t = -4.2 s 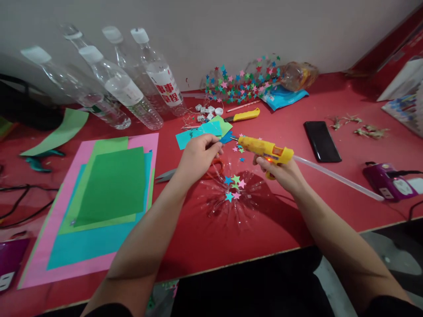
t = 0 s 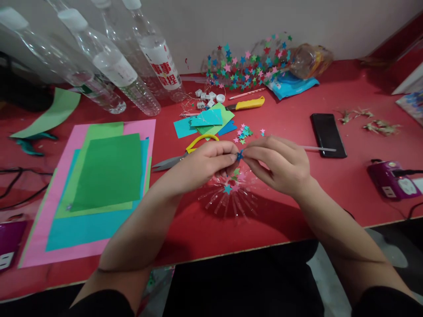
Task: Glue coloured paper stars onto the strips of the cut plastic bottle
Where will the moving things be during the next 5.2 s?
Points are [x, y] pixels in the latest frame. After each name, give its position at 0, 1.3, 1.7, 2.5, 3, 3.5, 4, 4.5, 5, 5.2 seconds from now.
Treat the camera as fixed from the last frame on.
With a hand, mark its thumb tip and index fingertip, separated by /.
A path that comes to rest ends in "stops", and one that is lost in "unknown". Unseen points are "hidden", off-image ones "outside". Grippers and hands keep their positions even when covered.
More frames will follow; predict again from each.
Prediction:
clear plastic bottle top cut into strips: [229, 189] [245, 186] [245, 187] [246, 187] [247, 185] [245, 184] [244, 184] [241, 183] [242, 180] [242, 180]
blue paper star: [240, 156] [253, 193] [251, 195] [252, 196] [250, 193] [248, 190] [246, 189] [245, 187] [246, 182] [245, 180]
left hand: [240, 158]/[234, 169] [243, 188]/[246, 189] [241, 187]/[246, 189] [242, 188]/[247, 190] [242, 187]/[246, 190] [242, 192]/[246, 192] [240, 187]/[242, 192] [242, 181]/[239, 186] [242, 179]/[239, 184] [242, 178]/[238, 183]
right hand: [250, 160]/[240, 161] [260, 194]/[259, 197] [258, 196]/[259, 200] [260, 196]/[261, 200] [257, 193]/[258, 197] [256, 190]/[255, 191] [254, 188]/[253, 189] [256, 184]/[251, 184] [257, 181]/[251, 180] [257, 180]/[251, 179]

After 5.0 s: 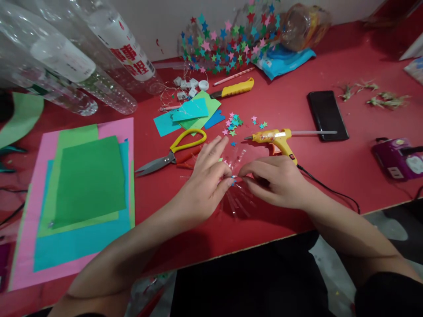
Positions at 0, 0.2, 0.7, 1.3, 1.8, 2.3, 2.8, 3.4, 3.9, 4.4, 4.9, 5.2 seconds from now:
clear plastic bottle top cut into strips: [233, 178] [233, 177] [233, 177] [231, 178] [228, 180] [222, 182] [225, 184] [223, 186] [224, 182] stops
blue paper star: [235, 180] [234, 179] [232, 178] [233, 178] [231, 176] [229, 173] [230, 172] [233, 173] [237, 171] stops
left hand: [230, 178]/[229, 183] [231, 177]/[227, 183] [229, 176]/[226, 183] [228, 172]/[227, 176] [227, 174]/[224, 180] [225, 167]/[223, 172] [225, 166]/[225, 172] [218, 163]/[226, 163] [218, 163]/[224, 163] [212, 171]/[222, 167] [204, 171]/[210, 161] [205, 168]/[209, 163]
right hand: [247, 179]/[242, 178] [248, 178]/[242, 177] [247, 174]/[242, 175] [249, 170]/[243, 171] [244, 175]/[240, 175] [237, 180]/[235, 172] [232, 173]/[229, 172] [236, 172]/[231, 169] [241, 176]/[235, 167] [246, 178]/[243, 175] [250, 169]/[253, 170] [251, 168]/[258, 170]

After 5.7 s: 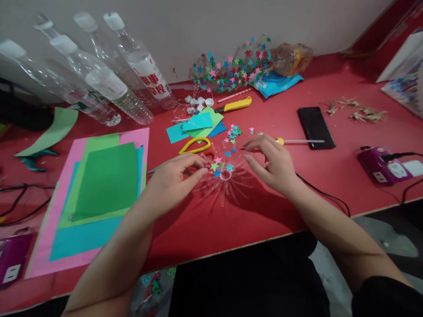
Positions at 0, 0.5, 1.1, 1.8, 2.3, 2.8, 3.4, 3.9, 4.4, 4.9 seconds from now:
left hand: [207, 169]/[206, 170] [222, 181]/[226, 178] [224, 178]/[226, 170] [218, 180]/[220, 178] [223, 184]/[228, 181] [224, 182]/[229, 179] [224, 183]/[231, 181] [225, 183]/[231, 183] [225, 183]/[230, 178] [211, 178]/[218, 171]
right hand: [246, 158]/[245, 156] [238, 180]/[233, 180] [238, 181]/[233, 182] [232, 185]/[229, 187] [234, 189]/[229, 191] [231, 182]/[231, 182] [232, 182]/[234, 185] [233, 186]/[236, 190] [232, 185]/[232, 182] [239, 178]/[237, 181]

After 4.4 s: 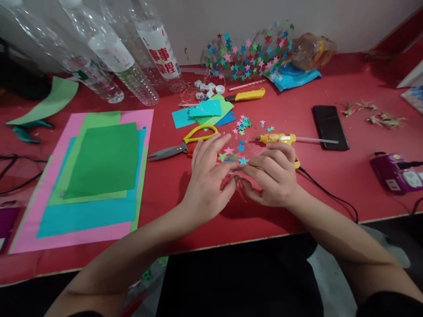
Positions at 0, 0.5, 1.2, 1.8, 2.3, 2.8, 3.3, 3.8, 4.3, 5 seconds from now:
clear plastic bottle top cut into strips: [235, 169] [233, 168] [230, 167] [239, 170] [233, 167] [236, 164] [232, 164] [231, 166] [229, 166] [226, 162]
blue paper star: [241, 148] [242, 144] [246, 144] [260, 133] [247, 132] [247, 136] [249, 128] [247, 135] [239, 142] [233, 132]
left hand: [234, 173]/[241, 169] [221, 166]/[229, 159] [221, 179]/[223, 167] [225, 175]/[232, 156] [223, 167]/[224, 160] [226, 167]/[224, 160] [228, 162]/[225, 159] [224, 165]/[222, 161] [222, 166]/[222, 164] [222, 161]/[223, 160]
right hand: [242, 176]/[242, 172] [250, 169]/[249, 172] [238, 168]/[241, 169] [255, 170]/[252, 177] [247, 170]/[250, 177] [249, 169]/[250, 176] [247, 172]/[244, 181] [252, 166]/[253, 178] [267, 180]/[266, 177] [265, 172]/[259, 174]

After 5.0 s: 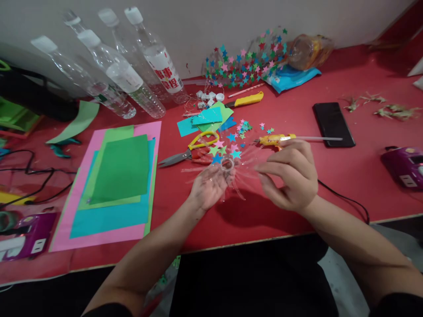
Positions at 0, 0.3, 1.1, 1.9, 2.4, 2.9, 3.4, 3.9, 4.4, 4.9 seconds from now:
blue paper star: [231, 137] [230, 135] [241, 139] [244, 140] [244, 148] [243, 143] [242, 142] [241, 148] [237, 145] [233, 144]
right hand: [259, 173]/[253, 175] [246, 175]/[245, 168] [238, 171]/[240, 175] [240, 171]/[243, 175] [243, 172]/[241, 176] [244, 172]/[245, 174] [246, 169]/[253, 174] [246, 181]/[242, 172] [258, 172]/[254, 171] [247, 156]/[243, 150]

